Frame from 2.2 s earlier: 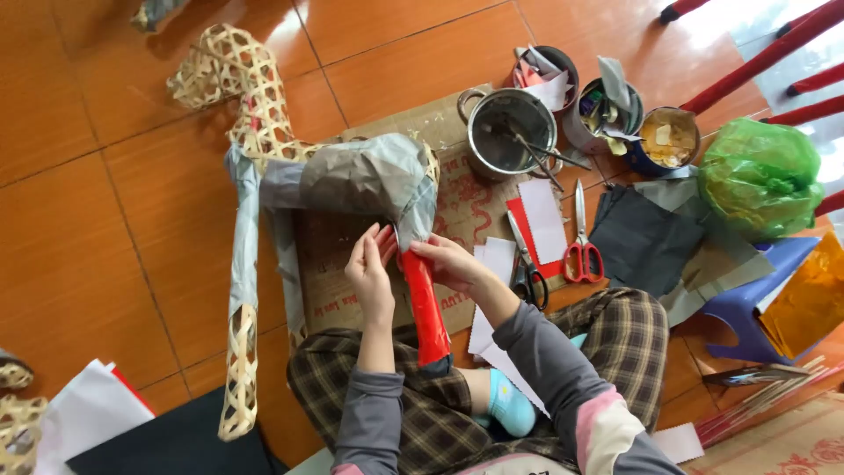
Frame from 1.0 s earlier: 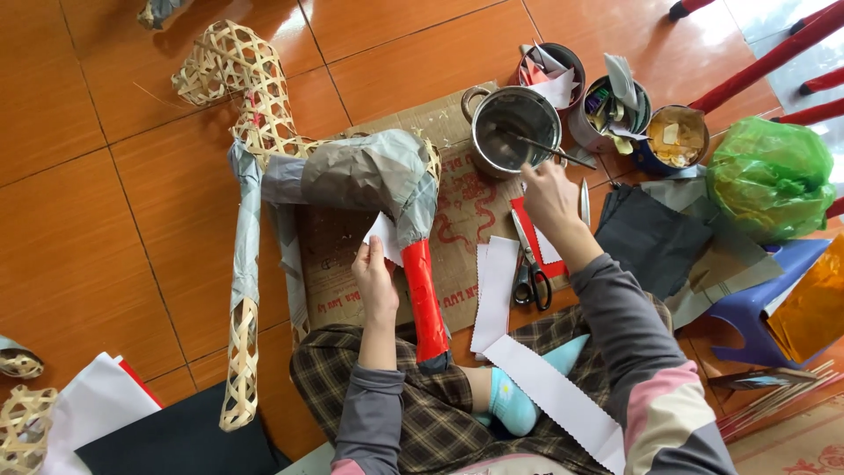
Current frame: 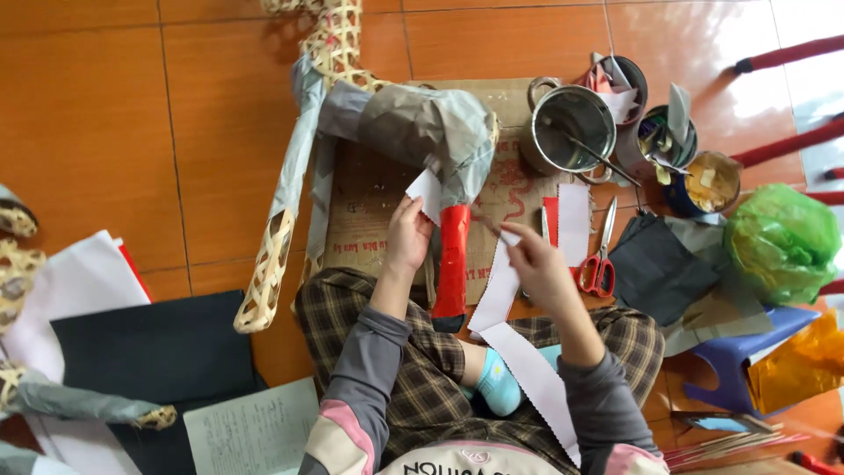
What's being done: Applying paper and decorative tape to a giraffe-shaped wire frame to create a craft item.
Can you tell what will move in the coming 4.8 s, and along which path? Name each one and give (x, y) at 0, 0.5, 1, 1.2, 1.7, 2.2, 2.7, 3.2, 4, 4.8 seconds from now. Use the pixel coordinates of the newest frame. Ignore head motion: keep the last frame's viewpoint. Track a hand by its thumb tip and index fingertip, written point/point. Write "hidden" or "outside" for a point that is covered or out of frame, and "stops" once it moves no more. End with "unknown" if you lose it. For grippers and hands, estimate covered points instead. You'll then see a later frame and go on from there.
thin glue brush: (485, 220) (453, 222) (459, 205) (462, 227) (577, 155) (588, 178) stops
short red paper strip with white back: (425, 194) (428, 191) (433, 196) (429, 194) (434, 189) (448, 190) (451, 187) (451, 198) stops
left hand: (423, 198)/(426, 187) (433, 219)/(418, 178) (432, 217)/(422, 179) (420, 206)/(423, 182) (390, 196)/(430, 178) (402, 195)/(446, 180) (398, 195)/(420, 166) (462, 234)/(432, 210) (460, 228)/(447, 212) (481, 252)/(468, 235)
right hand: (510, 251)/(500, 227) (490, 258)/(471, 236) (495, 250)/(472, 230) (501, 279)/(479, 255) (600, 204)/(594, 192) (443, 198)/(459, 200) (442, 194)/(462, 195) (454, 178)/(466, 184) (460, 180)/(476, 187) (474, 144)/(502, 125)

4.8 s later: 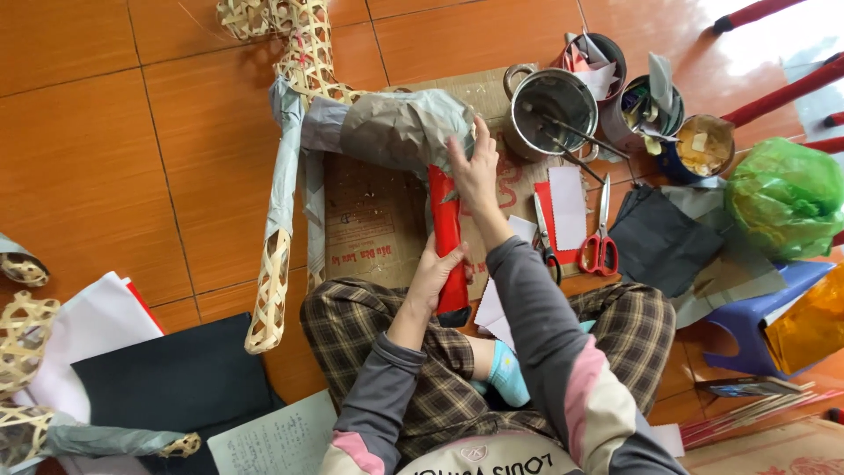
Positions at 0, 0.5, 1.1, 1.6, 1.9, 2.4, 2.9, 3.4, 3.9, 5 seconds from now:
paper-covered woven giraffe frame: (364, 129) (367, 130) (368, 105) (402, 75) (402, 90) stops
short red paper strip with white back: (442, 193) (441, 204) (435, 168) (489, 112) (497, 111) stops
black paper piece: (663, 237) (663, 237) (663, 237) (663, 237) (673, 240) (703, 238) (682, 233) (570, 259) (488, 284) (457, 291)
black paper piece: hidden hidden hidden hidden hidden hidden hidden (613, 247) (541, 263) (640, 262)
left hand: (470, 244)/(457, 229) (476, 291)/(465, 270) (476, 266)/(471, 254) (565, 187)/(568, 185) (508, 282)/(508, 274) (473, 279)/(472, 268) (469, 282)/(471, 271) (516, 316)/(501, 280) (463, 283)/(463, 279) (419, 292)/(420, 277)
right hand: (450, 139)/(476, 116) (436, 169)/(486, 130) (535, 268)/(530, 248) (693, 271)/(707, 271) (697, 267)/(712, 272) (747, 277)/(760, 269) (702, 255)/(719, 243) (532, 301)/(526, 293) (502, 305)/(506, 256) (656, 278)/(661, 262)

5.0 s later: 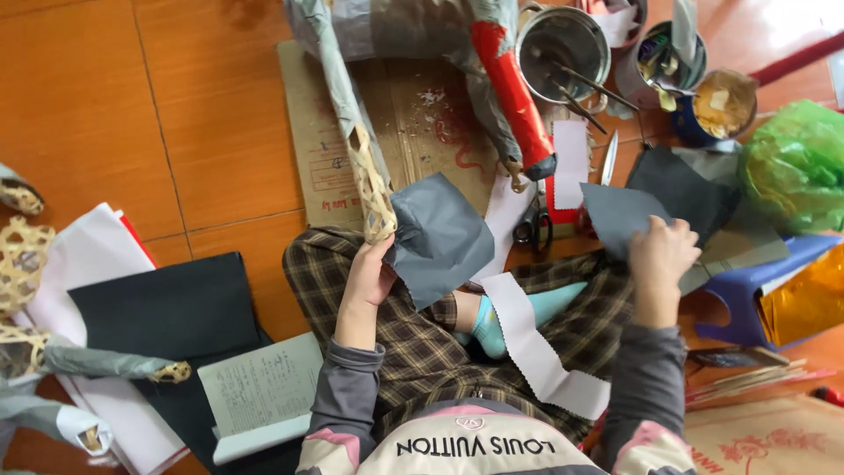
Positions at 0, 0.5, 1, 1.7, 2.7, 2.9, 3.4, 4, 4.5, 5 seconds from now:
black paper piece: (435, 237) (372, 254) (370, 245) (351, 221) (374, 223) (382, 221) (401, 219) (384, 221) stops
black paper piece: (626, 218) (626, 187) stops
left hand: (392, 234)/(397, 220) (319, 252)/(334, 242) (327, 242)/(351, 232) (368, 233)/(352, 215) (374, 181)/(352, 165) (384, 192)/(353, 169) (401, 197)/(381, 182) (380, 180)/(377, 177) (363, 173)/(378, 164) (391, 187)/(388, 192)
right hand: (643, 237)/(651, 221) (418, 234)/(420, 219) (428, 266)/(396, 229) (373, 206)/(377, 200) (371, 190)/(370, 175) (379, 184)/(374, 173) (421, 255)/(411, 229) (373, 177)/(390, 168) (349, 156)/(360, 138) (333, 151)/(334, 107)

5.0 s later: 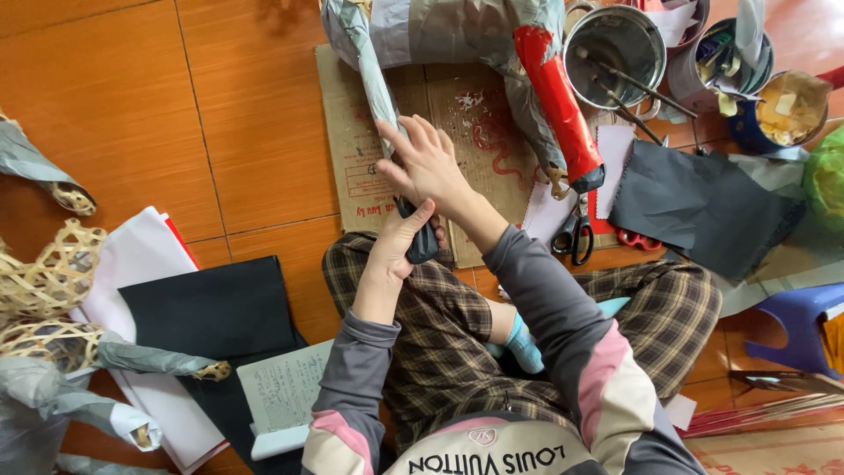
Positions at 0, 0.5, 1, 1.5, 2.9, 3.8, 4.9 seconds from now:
paper-covered woven giraffe frame: (433, 29) (433, 24) (440, 23) (463, 12) outside (418, 26) (383, 47)
black paper piece: (422, 237) (425, 234) (429, 231) (431, 230) (436, 233) (421, 196) (416, 254)
long red paper strip with white back: hidden hidden (553, 329) (565, 293) (623, 195) (421, 235) (440, 211)
long red paper strip with white back: (545, 215) (545, 215) (545, 215) (545, 215) (555, 229) (535, 228) (535, 228)
left hand: (434, 202)/(429, 205) (424, 198)/(421, 203) (426, 193)/(433, 205) (427, 189)/(437, 209) (435, 188)/(440, 200) (396, 233)/(400, 235) (392, 239)/(390, 213)
right hand: (377, 165)/(379, 120) (387, 230)/(384, 181) (547, 330)/(561, 293) (582, 276)/(573, 273) (605, 110)/(621, 39) (420, 266)/(409, 223) (455, 219)/(466, 208)

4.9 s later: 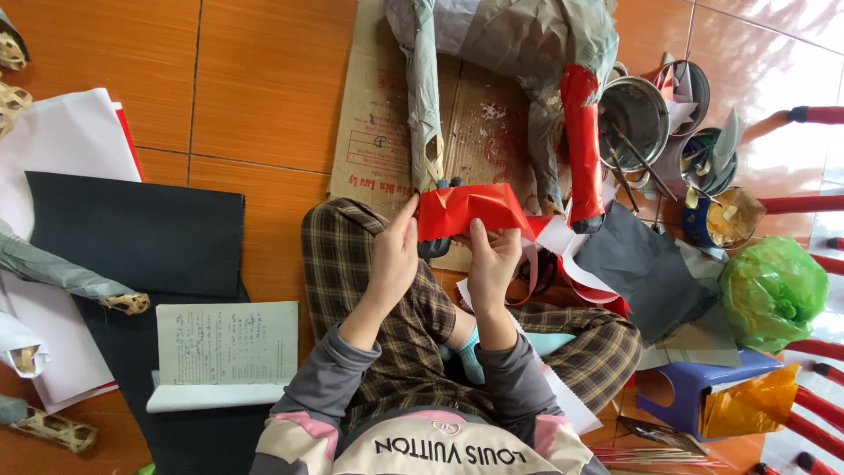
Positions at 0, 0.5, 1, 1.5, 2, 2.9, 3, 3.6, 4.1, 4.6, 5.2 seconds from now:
paper-covered woven giraffe frame: (491, 33) (497, 29) (500, 20) (499, 26) (494, 25) (506, 25) (505, 23) (499, 28) stops
black paper piece: (434, 245) (445, 247) (442, 250) (440, 253) (421, 253) (437, 249) (436, 250) (430, 253) (427, 253) (423, 252) (437, 265)
long red paper strip with white back: (471, 211) (475, 206) (484, 207) (426, 200) (381, 65) (460, 173) (454, 179) (419, 184) (422, 54) (465, 163) (484, 159)
left hand: (415, 223)/(419, 196) (460, 219)/(426, 191) (464, 224)/(432, 185) (430, 224)/(382, 177) (463, 120)/(439, 93) (456, 206)/(422, 177) (456, 205)/(422, 178) (441, 185)/(389, 144) (512, 42)/(529, 32) (452, 172)/(416, 141) (459, 198)/(429, 144)
right hand: (477, 223)/(489, 216) (476, 220)/(466, 234) (421, 192)/(425, 188) (427, 185)/(413, 175) (426, 228)/(442, 178) (466, 198)/(456, 225) (469, 191)/(452, 199) (414, 170)/(411, 169) (415, 186)/(456, 145) (451, 171)/(455, 192) (419, 144)/(420, 136)

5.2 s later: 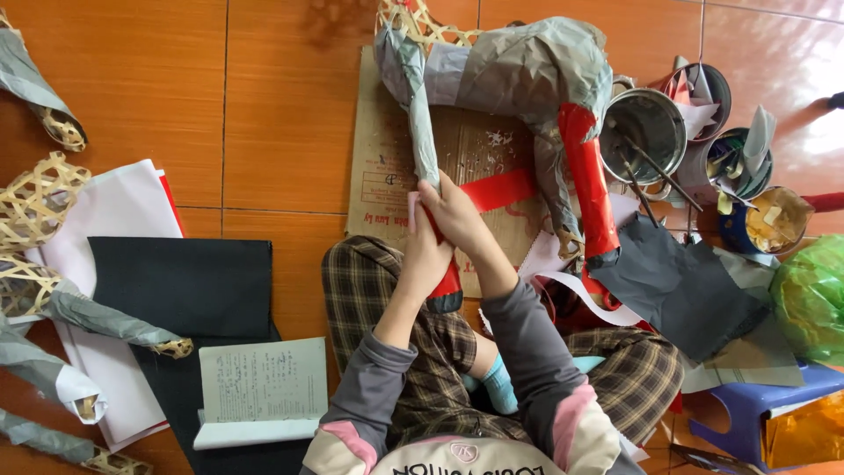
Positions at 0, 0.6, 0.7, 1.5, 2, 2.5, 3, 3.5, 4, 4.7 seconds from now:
black paper piece: (444, 302) (444, 301) (435, 301) (435, 302) (436, 302) (459, 312) (451, 312) (454, 315) stops
long red paper strip with white back: (481, 195) (381, 163) (384, 119) (465, 171) (458, 178) (401, 191) (438, 80) (474, 153) (434, 187) (400, 177)
left hand: (458, 237)/(426, 186) (379, 155)/(328, 113) (414, 130)/(371, 80) (449, 200)/(414, 175) (452, 216)/(422, 186) (476, 227)/(411, 172) (466, 121)/(448, 53) (459, 180)/(421, 164) (453, 188)/(426, 167) (455, 191)/(401, 159)
right hand: (417, 186)/(420, 176) (425, 169)/(414, 180) (411, 201)/(446, 152) (448, 181)/(463, 200) (421, 178)/(432, 187) (414, 177)/(414, 180) (438, 193)/(435, 188) (447, 171)/(448, 187) (445, 171)/(444, 194) (412, 167)/(416, 170)

